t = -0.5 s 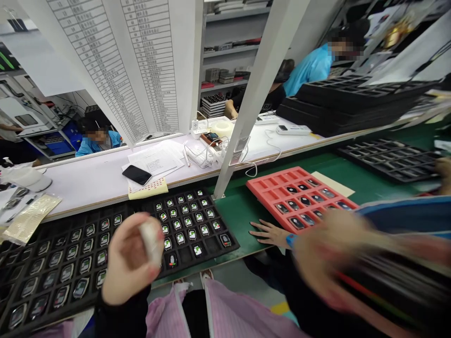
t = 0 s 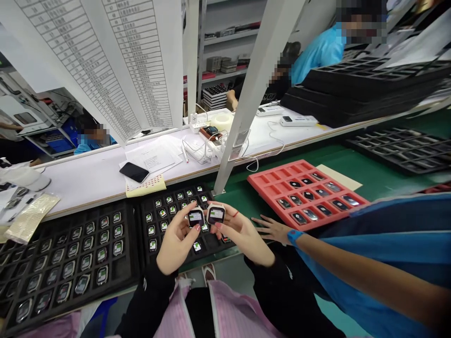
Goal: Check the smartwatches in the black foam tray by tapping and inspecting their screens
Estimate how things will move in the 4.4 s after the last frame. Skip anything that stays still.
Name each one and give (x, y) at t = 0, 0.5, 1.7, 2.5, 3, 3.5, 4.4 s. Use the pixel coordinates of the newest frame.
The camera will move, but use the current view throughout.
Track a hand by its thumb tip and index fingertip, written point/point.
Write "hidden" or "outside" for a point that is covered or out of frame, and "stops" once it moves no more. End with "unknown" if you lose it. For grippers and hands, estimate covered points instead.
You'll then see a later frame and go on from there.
light-cased smartwatch: (195, 218) (203, 218) (199, 163) (206, 177) (209, 180) (209, 182) (186, 250)
light-cased smartwatch: (216, 214) (221, 213) (224, 165) (227, 173) (228, 177) (229, 180) (210, 240)
left hand: (200, 225)/(195, 203) (209, 222)/(201, 202) (214, 174)/(197, 140) (214, 175)/(209, 162) (221, 185)/(213, 166) (222, 184)/(215, 170) (191, 255)/(188, 242)
right hand: (214, 221)/(209, 203) (219, 218)/(214, 204) (244, 157)/(219, 152) (238, 174)/(220, 164) (239, 181)/(223, 167) (239, 184)/(225, 171) (211, 246)/(208, 231)

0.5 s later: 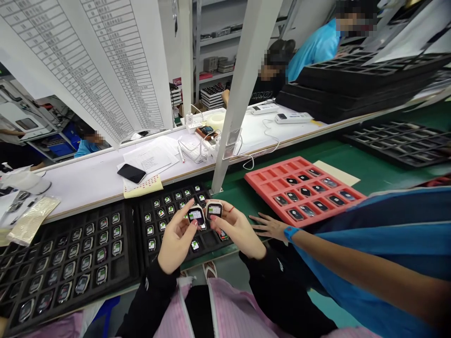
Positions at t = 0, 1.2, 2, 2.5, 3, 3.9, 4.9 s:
light-cased smartwatch: (196, 216) (186, 163) (196, 175) (199, 179) (199, 181) (185, 249) (185, 250)
light-cased smartwatch: (214, 210) (213, 164) (216, 172) (218, 175) (220, 178) (208, 239) (211, 241)
left hand: (199, 219)/(193, 200) (199, 172)/(183, 141) (201, 173)/(197, 161) (209, 183)/(201, 165) (210, 182)/(204, 169) (189, 254)/(186, 241) (156, 242)/(154, 235)
right hand: (209, 215)/(206, 202) (226, 155)/(205, 151) (223, 171)/(208, 162) (224, 179)/(211, 166) (225, 181)/(214, 169) (210, 245)/(206, 230) (267, 231)/(257, 235)

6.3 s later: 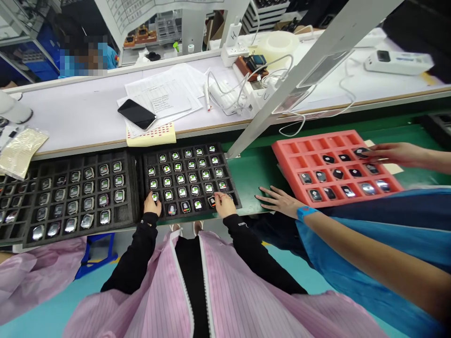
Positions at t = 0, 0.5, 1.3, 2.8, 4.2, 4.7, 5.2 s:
light-cased smartwatch: (154, 197) (157, 197) (157, 195) (200, 194) (199, 195) (204, 191) (210, 187)
purple smartwatch: (198, 205) (198, 205) (199, 201) (220, 196) (227, 198) (247, 197) (255, 199)
left hand: (157, 202)/(152, 191) (160, 201)/(153, 190) (159, 200)/(156, 190) (201, 198)/(203, 185) (203, 199)/(199, 186) unknown
right hand: (217, 197)/(213, 195) (217, 200)/(216, 200) (192, 200)/(195, 200) (214, 199)/(208, 189) (219, 202)/(213, 188) (219, 205)/(225, 191) (226, 203)/(229, 191)

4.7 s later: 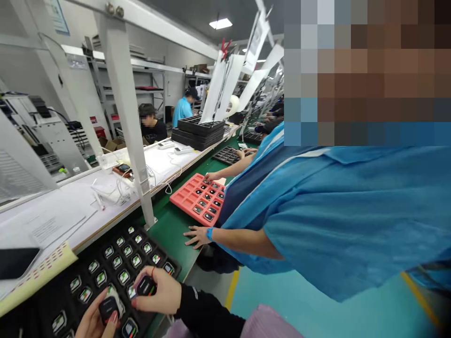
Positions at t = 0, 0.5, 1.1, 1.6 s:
light-cased smartwatch: (108, 315) (114, 303) (101, 330) (96, 334)
purple smartwatch: (145, 286) (148, 284) (136, 300) (131, 302)
right hand: (131, 316)/(136, 291) (132, 309)/(138, 287) (123, 319)/(127, 300) (118, 319)/(123, 303)

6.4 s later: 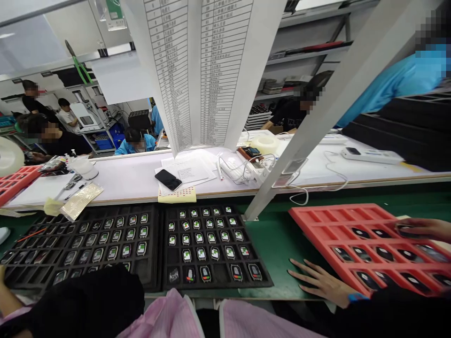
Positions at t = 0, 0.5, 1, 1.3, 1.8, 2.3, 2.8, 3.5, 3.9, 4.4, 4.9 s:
light-cased smartwatch: hidden hidden (201, 216) (226, 225) (247, 229) (248, 220) (255, 195) (225, 197) (235, 204) (245, 211) (237, 206)
purple smartwatch: hidden hidden (252, 229) (245, 233) (248, 234) (245, 219) (250, 195) (241, 190) (243, 193) (237, 199) (231, 202)

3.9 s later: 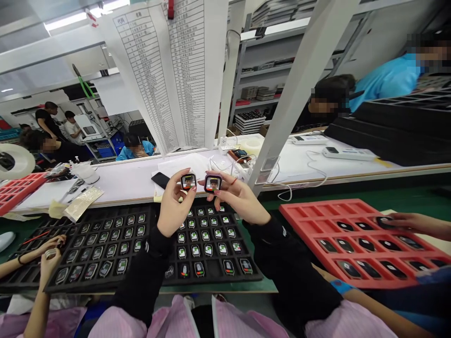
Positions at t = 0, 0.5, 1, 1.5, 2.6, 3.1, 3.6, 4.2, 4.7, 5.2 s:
light-cased smartwatch: (188, 181) (196, 184) (195, 182) (193, 194) (179, 239) (175, 243) stops
purple smartwatch: (213, 183) (211, 189) (208, 192) (209, 214) (215, 264) stops
light-cased smartwatch: (182, 253) (182, 253) (182, 253) (182, 253) (182, 253) (185, 251) (184, 250) (199, 234) (204, 234) (203, 237)
purple smartwatch: (237, 247) (237, 247) (237, 247) (237, 247) (237, 247) (238, 246) (238, 243) (219, 233) stops
left hand: (196, 187)/(189, 171) (200, 195)/(194, 179) (199, 195)/(195, 183) (197, 216)/(192, 204) (179, 250)/(176, 243) (191, 256)/(183, 243) (190, 255)/(186, 243) (199, 230)/(199, 226) (206, 237)/(205, 224) (204, 235)/(203, 226)
right hand: (214, 190)/(205, 172) (210, 195)/(203, 180) (210, 194)/(201, 184) (209, 220)/(206, 205) (240, 251)/(236, 245) (296, 273)/(291, 271) (300, 266)/(293, 271) (218, 228)/(213, 228) (218, 234)/(214, 230) (217, 239)/(213, 230)

